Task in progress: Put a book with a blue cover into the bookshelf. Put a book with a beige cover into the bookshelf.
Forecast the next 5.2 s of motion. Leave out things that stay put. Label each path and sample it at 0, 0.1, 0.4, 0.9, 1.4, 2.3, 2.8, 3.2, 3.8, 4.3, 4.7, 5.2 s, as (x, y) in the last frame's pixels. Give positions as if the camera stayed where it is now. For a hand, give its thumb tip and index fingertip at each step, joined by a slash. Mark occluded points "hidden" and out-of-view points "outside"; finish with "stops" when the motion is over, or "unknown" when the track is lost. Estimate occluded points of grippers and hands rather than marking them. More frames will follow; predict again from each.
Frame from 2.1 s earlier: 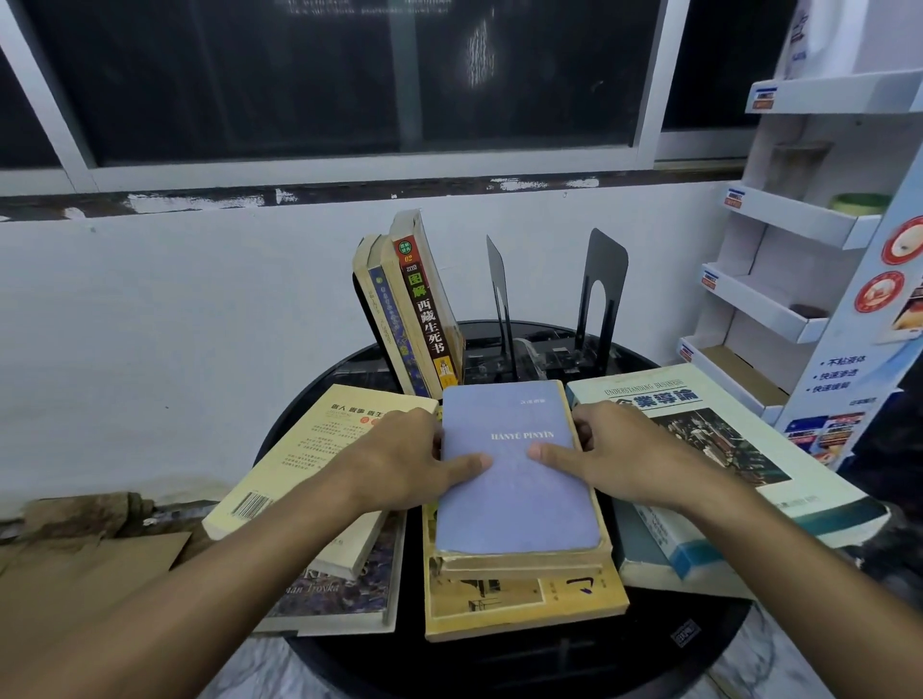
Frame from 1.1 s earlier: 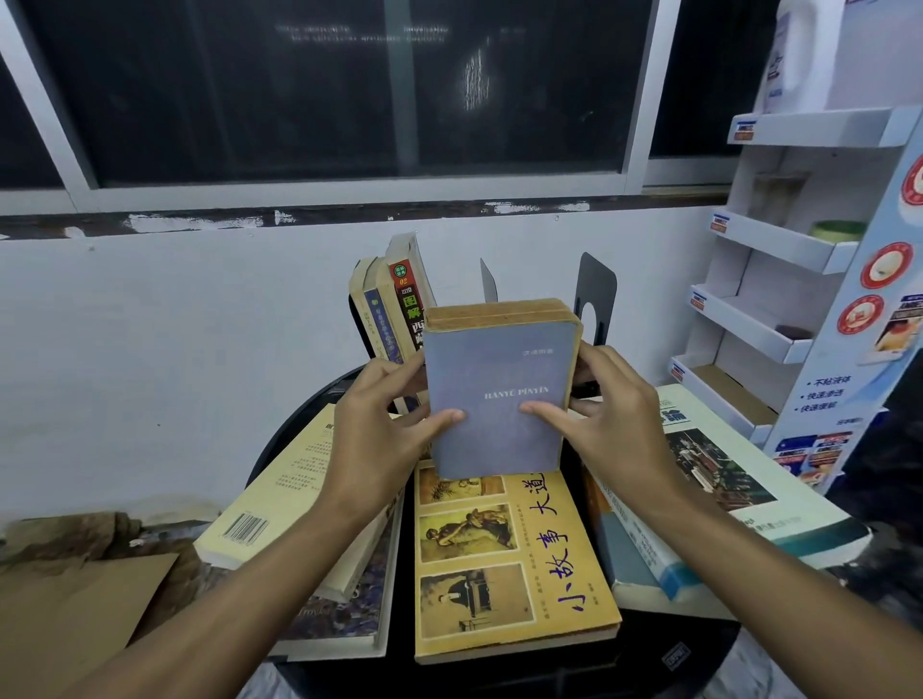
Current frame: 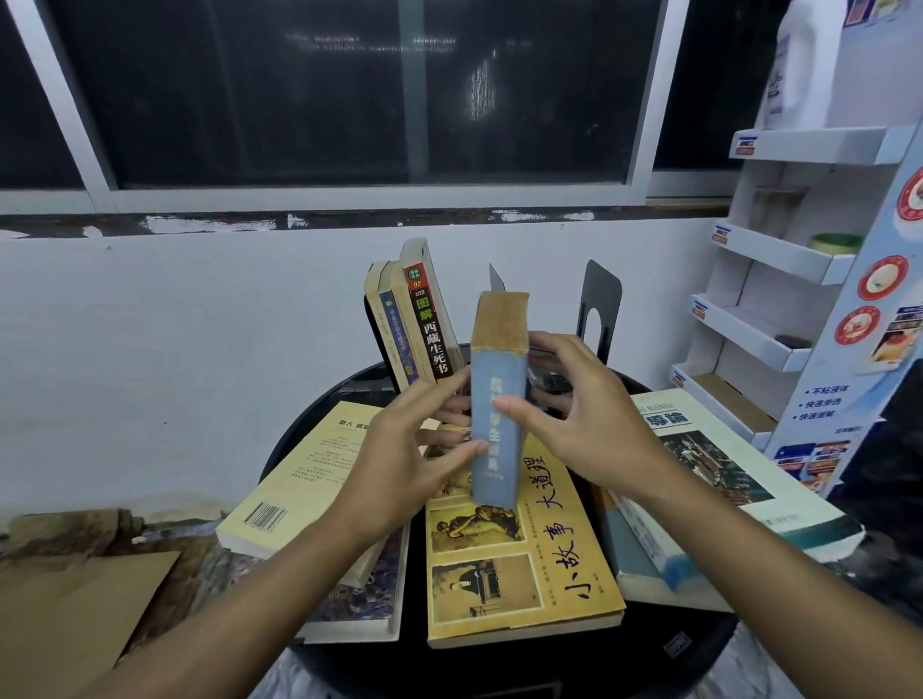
thick blue dictionary: (499, 404) (504, 406) (509, 398) (521, 389) (490, 335) (446, 309) (444, 323) (441, 327) (439, 330) (415, 338) stops
left hand: (487, 448)/(473, 365) (495, 452)/(478, 365) (517, 449)/(483, 361) (516, 439)/(484, 353) (431, 318)/(417, 252) (423, 300)/(418, 264) (427, 300)/(424, 264) (425, 300)/(420, 265) (425, 300)/(420, 264) (417, 306)/(410, 255) (371, 376)/(358, 327) (319, 474)/(313, 460)
right hand: (500, 398)/(518, 335) (515, 395)/(518, 338) (509, 396)/(529, 352) (514, 359)/(564, 347) (504, 323)/(548, 317) (464, 304)/(500, 294) (452, 319)/(483, 309) (449, 334)/(465, 288) (460, 334)/(456, 288) (456, 340)/(468, 286) (423, 390)/(436, 363) (395, 477)/(417, 478)

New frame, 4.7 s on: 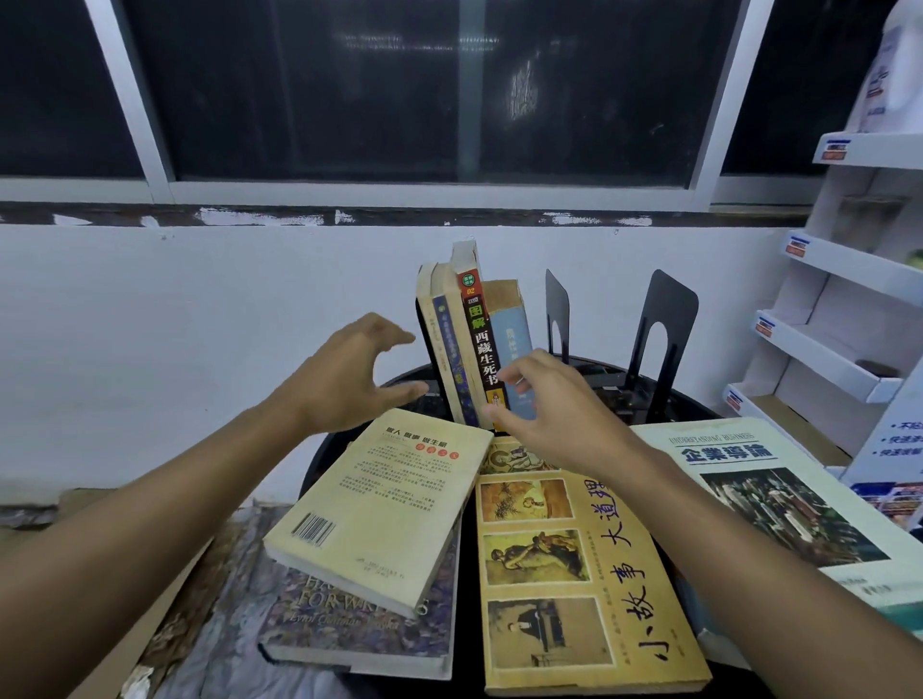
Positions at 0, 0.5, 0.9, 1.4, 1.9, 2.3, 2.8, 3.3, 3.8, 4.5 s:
beige paperback book: (382, 504) (382, 512) (382, 513) (397, 500) (398, 498) (395, 487) (403, 444) (461, 412) (608, 399) (594, 353)
left hand: (428, 386)/(415, 331) (372, 487)/(363, 469) (365, 502)/(355, 494) (366, 477)/(366, 454) (375, 463)/(376, 452) (366, 459)/(363, 418) (360, 414)/(352, 354) (418, 376)/(415, 319) (511, 356)/(512, 288) (524, 354)/(517, 303)
right hand: (483, 404)/(496, 375) (451, 496)/(473, 499) (437, 495)/(433, 475) (449, 459)/(464, 445) (442, 453)/(459, 448) (444, 437)/(459, 419) (456, 395)/(479, 349) (510, 375)/(545, 332) (621, 351)/(673, 318) (593, 304)/(630, 278)

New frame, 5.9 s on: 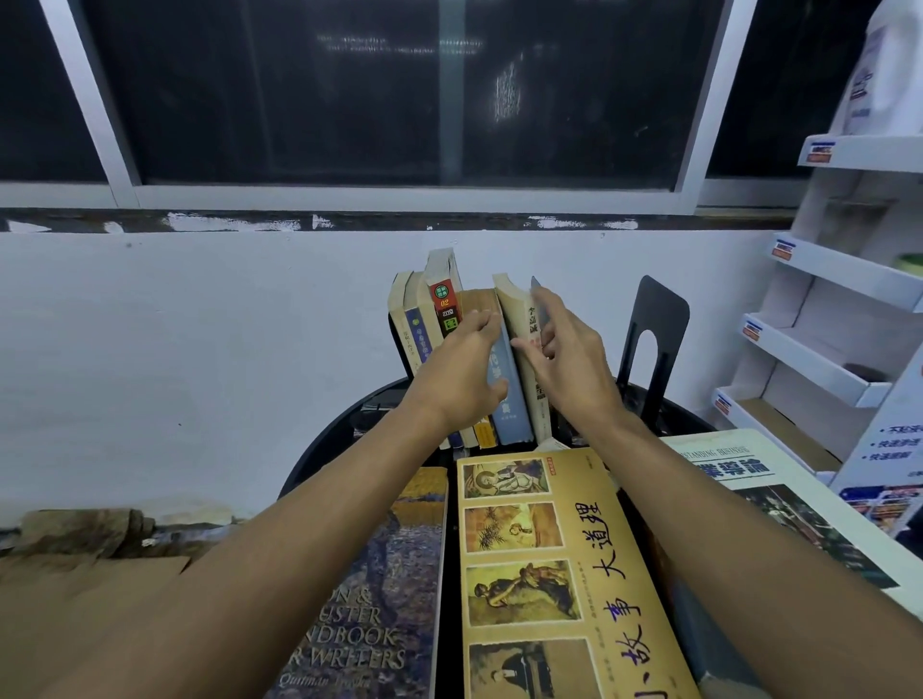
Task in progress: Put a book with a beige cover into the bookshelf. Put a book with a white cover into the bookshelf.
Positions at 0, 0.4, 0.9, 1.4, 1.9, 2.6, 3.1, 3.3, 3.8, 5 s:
beige paperback book: (525, 360) (524, 358) (523, 357) (523, 357) (543, 350) stops
white business textbook with city photo: (793, 526) (793, 526) (793, 526) (793, 526) (793, 526) (840, 562) (818, 539) (817, 538) (816, 536) outside
left hand: (506, 377)/(498, 306) (506, 376)/(496, 305) (507, 377)/(497, 303) (508, 378)/(499, 305) (575, 403)/(563, 346) (673, 480)/(648, 474) (679, 464)/(655, 428) (697, 469)/(640, 445) (680, 464)/(656, 454) (684, 362)/(700, 302)
right hand: (518, 340)/(530, 293) (528, 372)/(517, 293) (523, 374)/(510, 296) (524, 371)/(507, 294) (599, 394)/(596, 349) (783, 493)/(806, 493) (810, 484)/(820, 483) (803, 473)/(803, 482) (796, 468)/(782, 461) (914, 388)/(922, 339)

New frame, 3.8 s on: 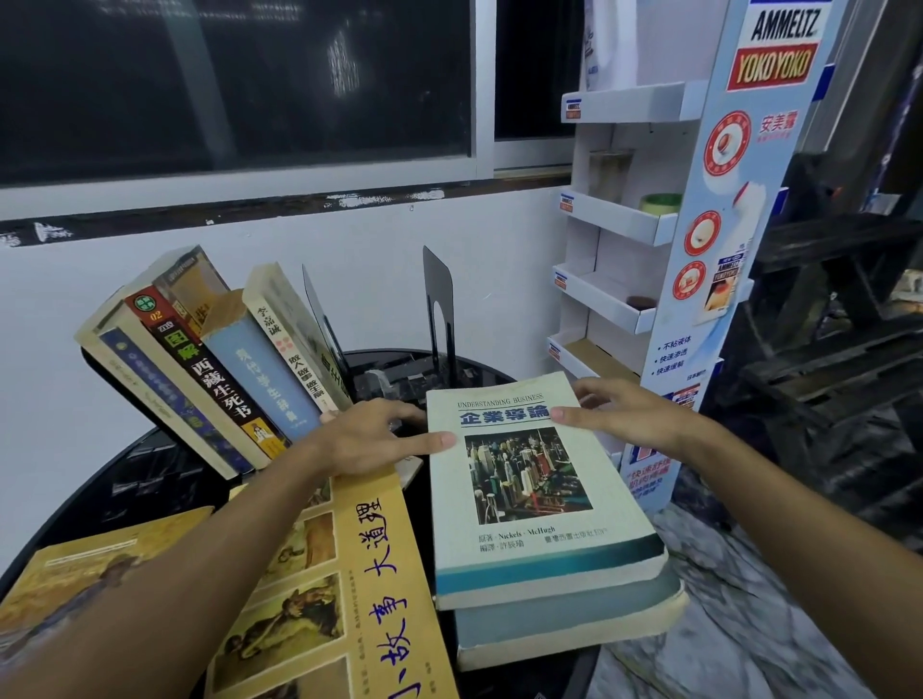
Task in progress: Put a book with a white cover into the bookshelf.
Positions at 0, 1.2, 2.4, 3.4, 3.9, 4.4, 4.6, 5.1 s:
white business textbook with city photo: (534, 481) (497, 402) (377, 347) (315, 326) (299, 333) (311, 334) stops
left hand: (453, 433)/(446, 426) (410, 337)/(418, 271) (297, 327)/(277, 254) (281, 342)/(259, 314) (282, 338)/(259, 302) stops
right hand: (551, 410)/(551, 404) (573, 326)/(582, 278) (430, 234)/(473, 243) (352, 263)/(375, 273) (308, 263)/(343, 281) (320, 351)/(341, 307) stops

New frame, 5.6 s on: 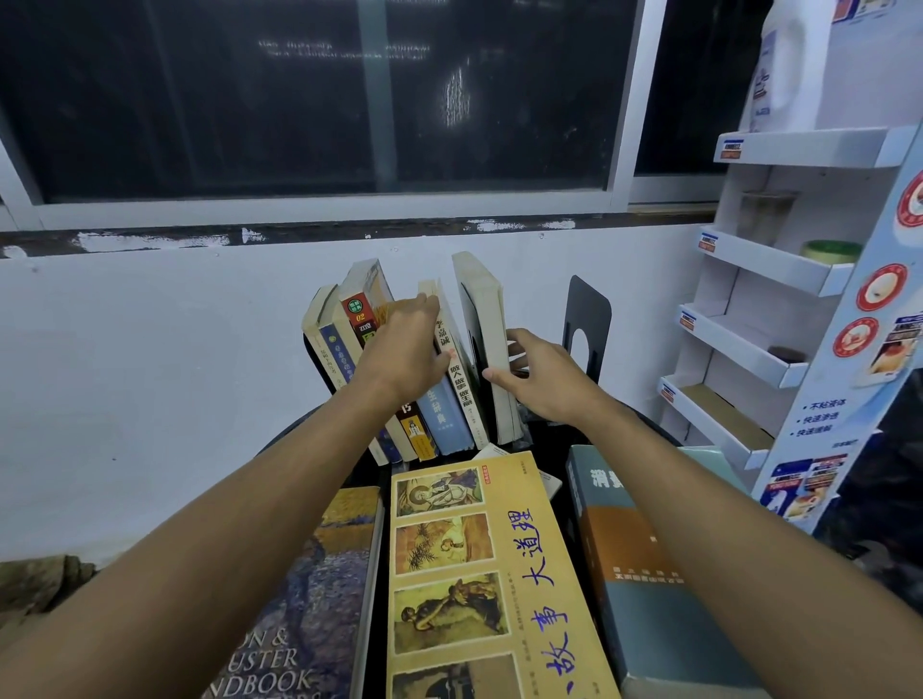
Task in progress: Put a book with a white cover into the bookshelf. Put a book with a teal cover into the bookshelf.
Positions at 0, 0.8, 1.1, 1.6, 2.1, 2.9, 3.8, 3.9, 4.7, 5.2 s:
white business textbook with city photo: (489, 347) (522, 343) stops
teal textbook with orange band: (652, 562) (652, 562) (665, 565) (654, 568) (666, 561) (667, 540) (652, 431) (652, 432) (627, 427) (653, 434)
left hand: (452, 350)/(437, 326) (584, 428)/(561, 387) (614, 467)/(579, 428) (618, 487)/(592, 482) (634, 485)/(610, 453) (644, 471)/(612, 475) (629, 413)/(609, 334) (629, 417)/(610, 337) (649, 487)/(657, 399) (716, 520)/(667, 381)
right hand: (487, 369)/(499, 333) (660, 435)/(665, 402) (721, 478)/(727, 447) (723, 497)/(719, 496) (740, 497)/(732, 509) (752, 479)/(744, 465) (775, 413)/(780, 363) (772, 415)/(782, 363) (656, 438)/(705, 344) (726, 429)/(712, 352)

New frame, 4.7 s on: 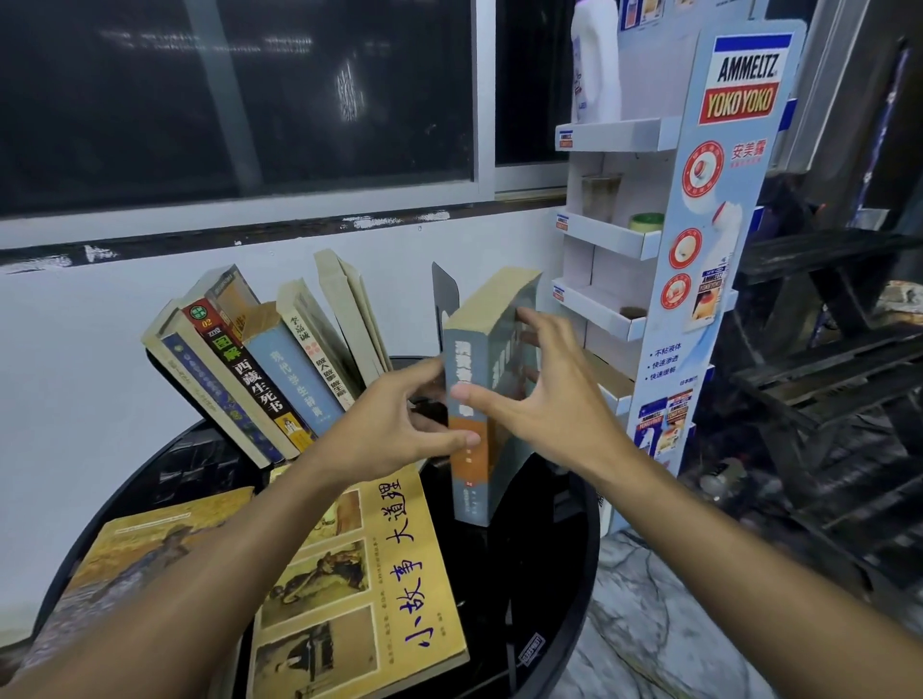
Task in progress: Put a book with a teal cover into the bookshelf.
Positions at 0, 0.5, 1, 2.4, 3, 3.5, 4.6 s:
teal textbook with orange band: (487, 392) (503, 396) (504, 395) (411, 332) (385, 320) (384, 328) (384, 331)
left hand: (474, 434)/(479, 360) (526, 450)/(481, 343) (543, 451)/(487, 342) (364, 296)/(353, 272) (360, 298)/(343, 284) (359, 304)/(346, 294) (360, 301)/(347, 261)
right hand: (459, 390)/(511, 308) (511, 374)/(510, 313) (497, 347)/(547, 331) (409, 269)/(448, 264) (378, 274)/(411, 264) (374, 286)/(404, 282) (381, 316)/(384, 254)

